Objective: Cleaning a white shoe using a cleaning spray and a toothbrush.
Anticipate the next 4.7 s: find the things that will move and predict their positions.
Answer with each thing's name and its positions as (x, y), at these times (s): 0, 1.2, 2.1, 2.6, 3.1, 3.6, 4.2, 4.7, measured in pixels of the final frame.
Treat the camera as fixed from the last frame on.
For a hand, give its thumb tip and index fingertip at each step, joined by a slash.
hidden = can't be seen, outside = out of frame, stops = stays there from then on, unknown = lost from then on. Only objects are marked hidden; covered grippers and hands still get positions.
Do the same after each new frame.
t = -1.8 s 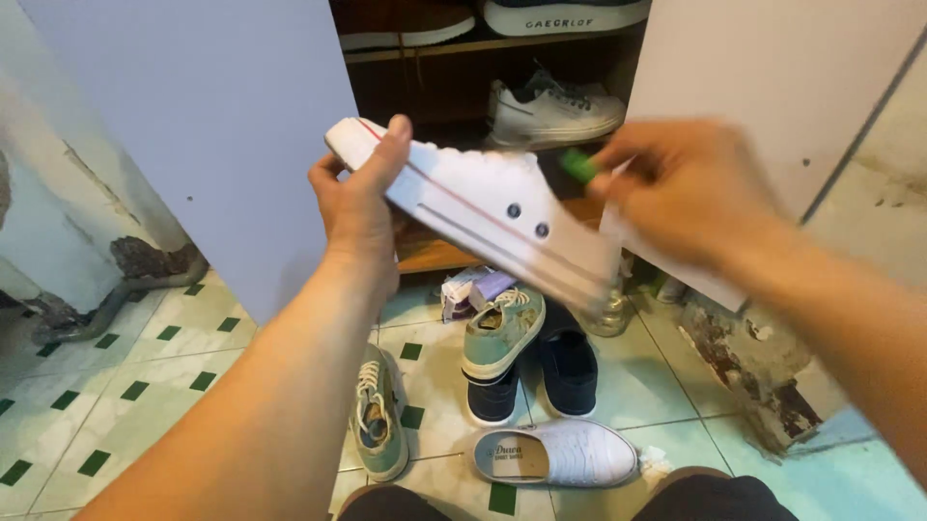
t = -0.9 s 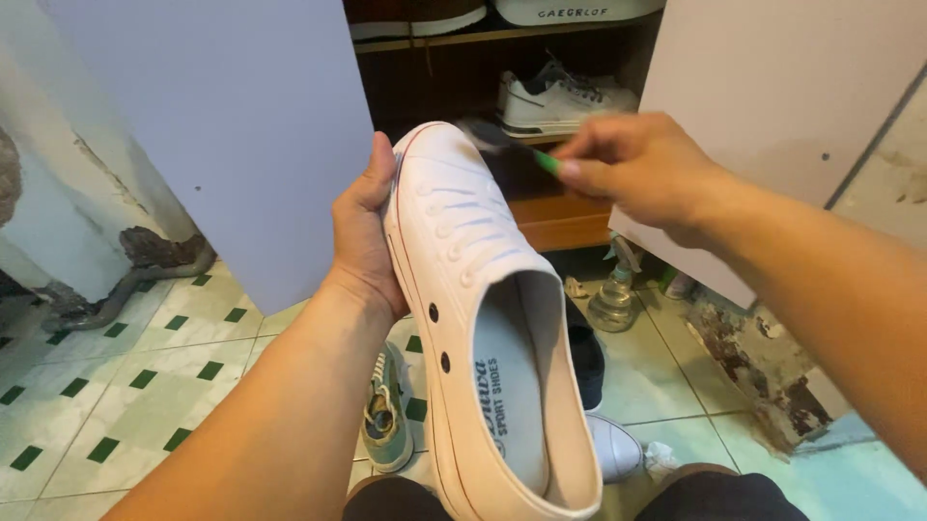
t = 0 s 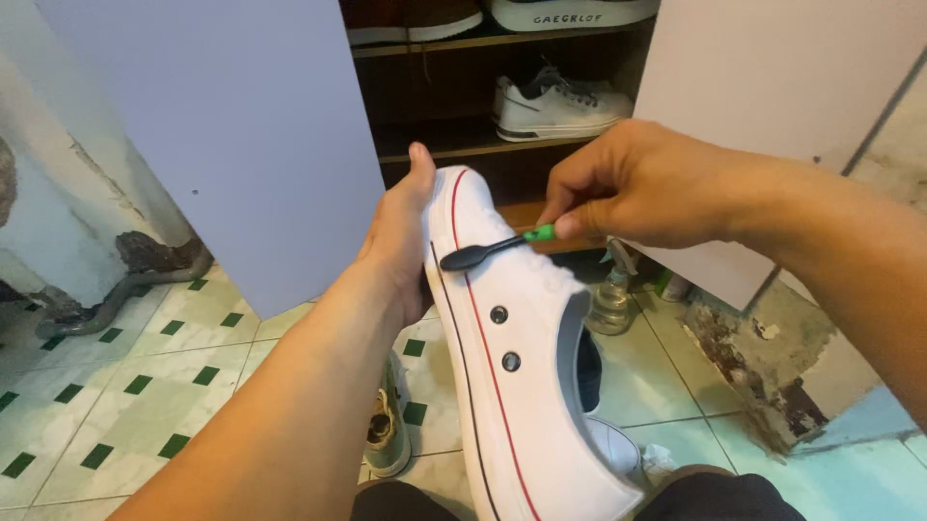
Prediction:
white slip-on shoe with red and black stripes: (514, 347) (533, 369) (542, 337) (522, 297) (516, 292) (521, 302) (508, 313) (504, 316)
green and black toothbrush: (539, 233) (553, 259) (572, 258) (547, 182) (567, 259) (549, 182) (556, 192) (597, 267)
left hand: (415, 140)/(484, 191) (477, 192)/(485, 246) (473, 171)/(499, 225) (469, 129)/(481, 188) (457, 125)/(467, 175) (453, 133)/(468, 175) stops
right hand: (552, 213)/(543, 212) (562, 247)/(560, 256) (571, 242)/(572, 247) (562, 195)/(558, 191) (572, 250)/(569, 251) (564, 200)/(567, 199) (568, 209)/(573, 215) (590, 243)/(600, 251)

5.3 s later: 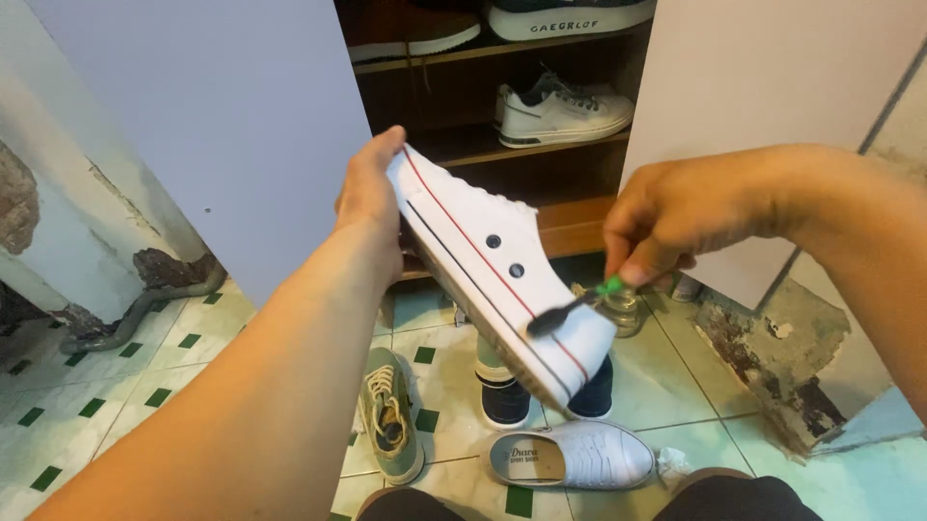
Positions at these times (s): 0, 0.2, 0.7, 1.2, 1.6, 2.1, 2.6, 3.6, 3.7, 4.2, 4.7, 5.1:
white slip-on shoe with red and black stripes: (492, 272) (491, 250) (435, 196) (422, 176) (440, 165) (446, 162) (436, 208) (433, 195) (435, 195) (445, 191) stops
green and black toothbrush: (610, 287) (559, 214) (585, 216) (626, 181) (616, 165) (620, 169) (599, 201) (584, 191) (573, 210) (502, 216) (519, 190) (523, 201)
left hand: (401, 131)/(420, 165) (382, 123)/(389, 155) (297, 131)/(308, 179) (255, 147)/(280, 189) (261, 177)/(318, 153) (282, 199)/(336, 175) (276, 213)/(319, 215) (304, 172)/(301, 239) (308, 172)/(303, 236) (337, 154)/(317, 211) (340, 141)/(312, 200) (343, 144)/(309, 204)
right hand: (615, 273)/(623, 277) (582, 234)/(595, 242) (604, 223)/(603, 228) (632, 192)/(628, 200) (626, 181)/(622, 191) (617, 187)/(617, 194) (608, 215)/(600, 213) (574, 212)/(584, 217) (572, 221)/(581, 226) (510, 230)/(520, 234) (511, 212)/(518, 218) (522, 214)/(533, 219)

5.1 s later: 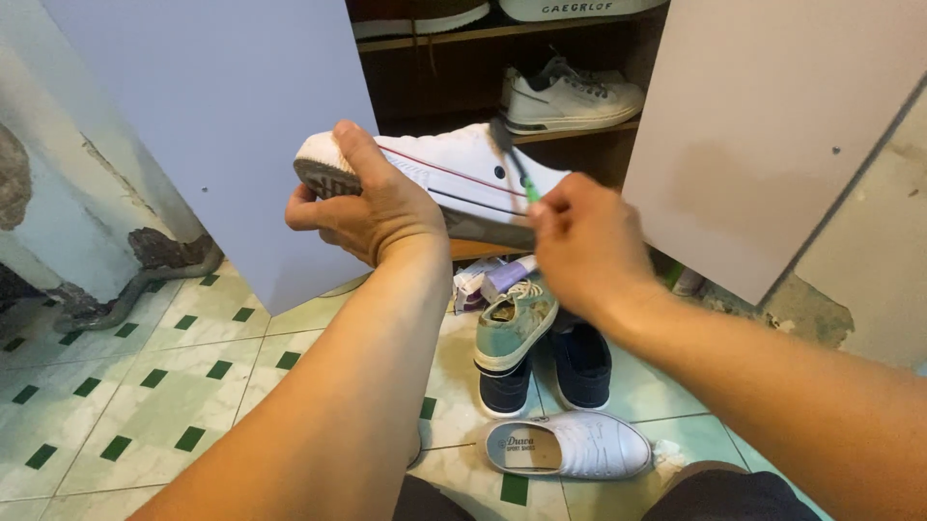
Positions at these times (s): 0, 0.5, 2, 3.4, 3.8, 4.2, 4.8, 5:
white slip-on shoe with red and black stripes: (446, 179) (445, 185) (445, 184) (444, 181) (500, 271) (502, 274) (506, 291) (498, 294)
green and black toothbrush: (530, 191) (471, 202) (508, 198) (599, 174) (572, 188) (573, 206) (534, 173) (587, 179)
left hand: (342, 124)/(307, 186) (346, 128)/(310, 191) (364, 110)/(303, 168) (332, 100)/(301, 144) (367, 108)/(441, 117) (380, 91)/(461, 104) (409, 99)/(489, 124) (407, 102)/(488, 129)
right hand: (529, 204)/(540, 210) (494, 213)/(502, 218) (514, 216)/(523, 218) (614, 198)/(613, 194) (594, 187)/(580, 183) (578, 213)/(562, 210) (556, 177)/(546, 171) (593, 190)/(589, 186)

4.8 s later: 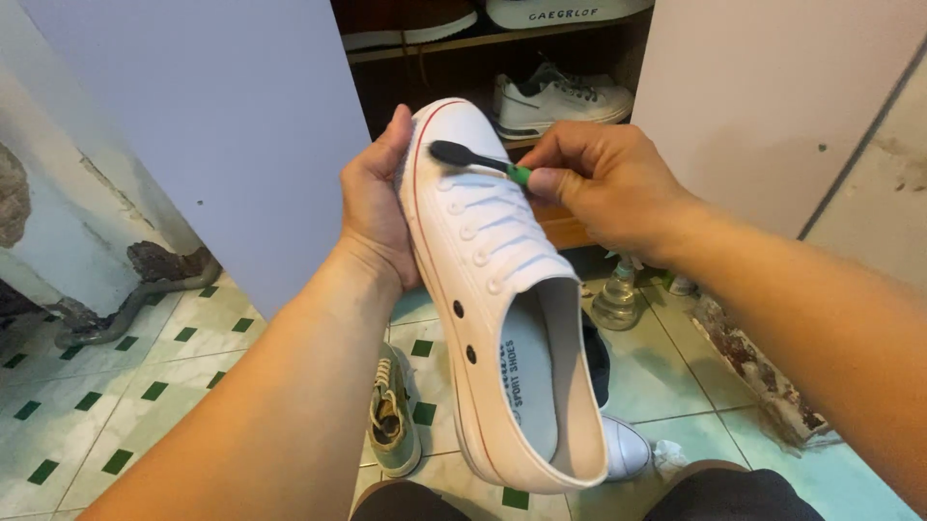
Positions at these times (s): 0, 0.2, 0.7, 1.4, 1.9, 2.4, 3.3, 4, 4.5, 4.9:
white slip-on shoe with red and black stripes: (495, 289) (488, 293) (495, 304) (488, 298) (467, 303) (434, 289) (446, 307) (505, 232) (476, 241) (455, 246)
green and black toothbrush: (519, 174) (571, 177) (530, 146) (574, 157) (532, 196) (538, 251) (548, 289) (582, 191) (549, 210) (532, 262)
left hand: (392, 105)/(472, 127) (391, 108)/(471, 132) (411, 117)/(476, 141) (392, 110)/(482, 135) (345, 159)/(451, 144) (302, 163)/(413, 130) (328, 187)/(420, 160) (455, 159)/(509, 182) (438, 211)/(469, 225) (427, 222)/(471, 220)
right hand: (540, 176)/(530, 171) (578, 188)/(574, 184) (547, 153)/(542, 153) (579, 171)/(573, 169) (545, 200)/(542, 209) (549, 261)/(547, 270) (556, 288)/(548, 294) (525, 192)/(535, 235) (572, 204)/(584, 212) (553, 252)/(558, 252)

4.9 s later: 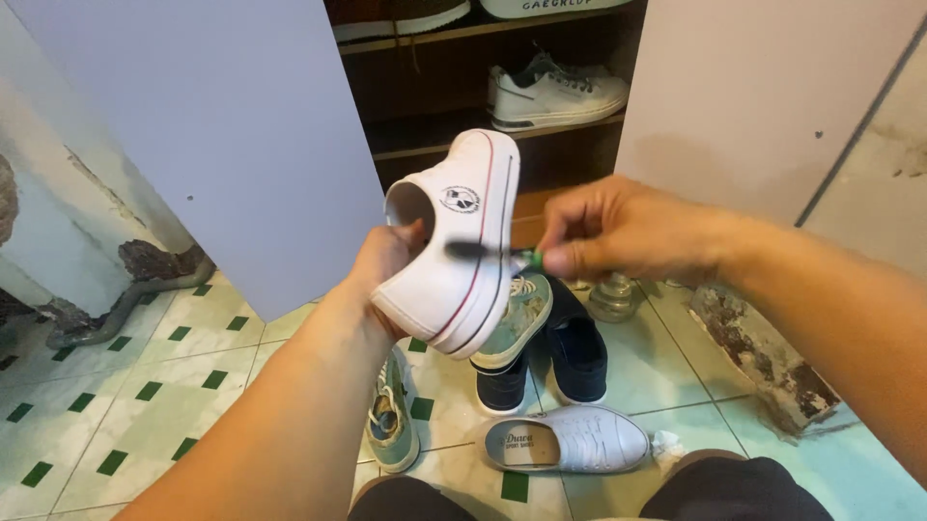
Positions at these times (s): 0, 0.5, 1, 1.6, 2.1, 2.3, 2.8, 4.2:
white slip-on shoe with red and black stripes: (455, 243) (442, 243) (450, 246) (434, 244) (427, 239) (426, 221) (429, 189) (450, 226)
green and black toothbrush: (533, 259) (548, 208) (558, 187) (534, 234) (526, 261) (542, 251) (532, 259) (561, 170)
left hand: (426, 220)/(471, 217) (425, 230)/(454, 223) (435, 225)/(474, 218) (417, 214)/(453, 205) (401, 203)/(434, 190) (401, 203)/(429, 179) (405, 186)/(431, 153) (470, 181)/(485, 185)
right hand: (555, 249)/(560, 249) (552, 238)/(551, 241) (574, 196)/(576, 203) (543, 261)/(548, 269) (539, 269)/(547, 270) (552, 280)/(552, 285) (551, 251)/(555, 249) (565, 178)/(557, 176)

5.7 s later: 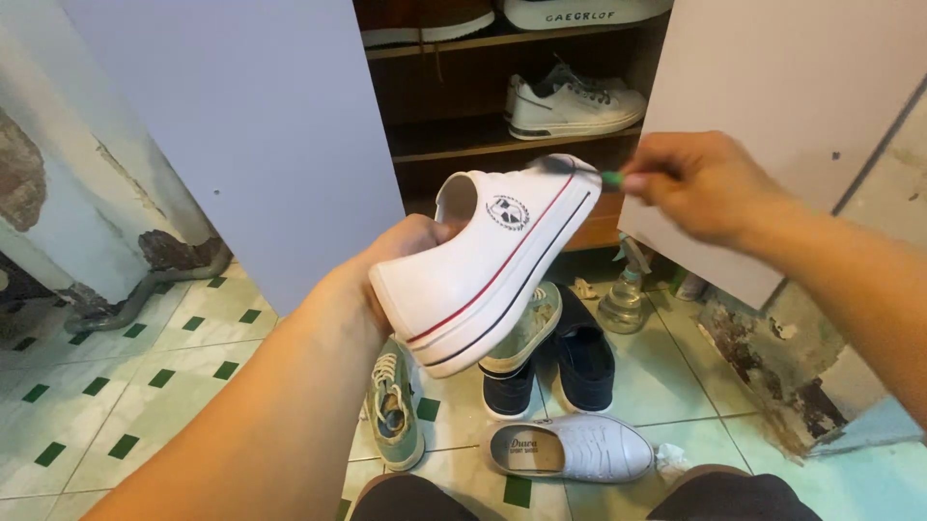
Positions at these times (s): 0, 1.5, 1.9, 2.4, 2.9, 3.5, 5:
white slip-on shoe with red and black stripes: (482, 260) (496, 261) (513, 268) (518, 235) (496, 217) (485, 252) (486, 250)
green and black toothbrush: (611, 179) (644, 188) (641, 181) (586, 198) (590, 214) (557, 244) (574, 231)
left hand: (473, 232)/(504, 240) (465, 216)/(494, 239) (486, 228)/(500, 244) (479, 243)/(499, 186) (452, 231)/(455, 165) (445, 257)/(440, 197) (451, 257)/(437, 195)
right hand: (619, 189)/(611, 192) (651, 193)/(653, 198) (651, 186)/(659, 194) (621, 199)/(620, 202) (598, 224)/(603, 219) (577, 253)/(575, 253) (586, 250)/(593, 249)

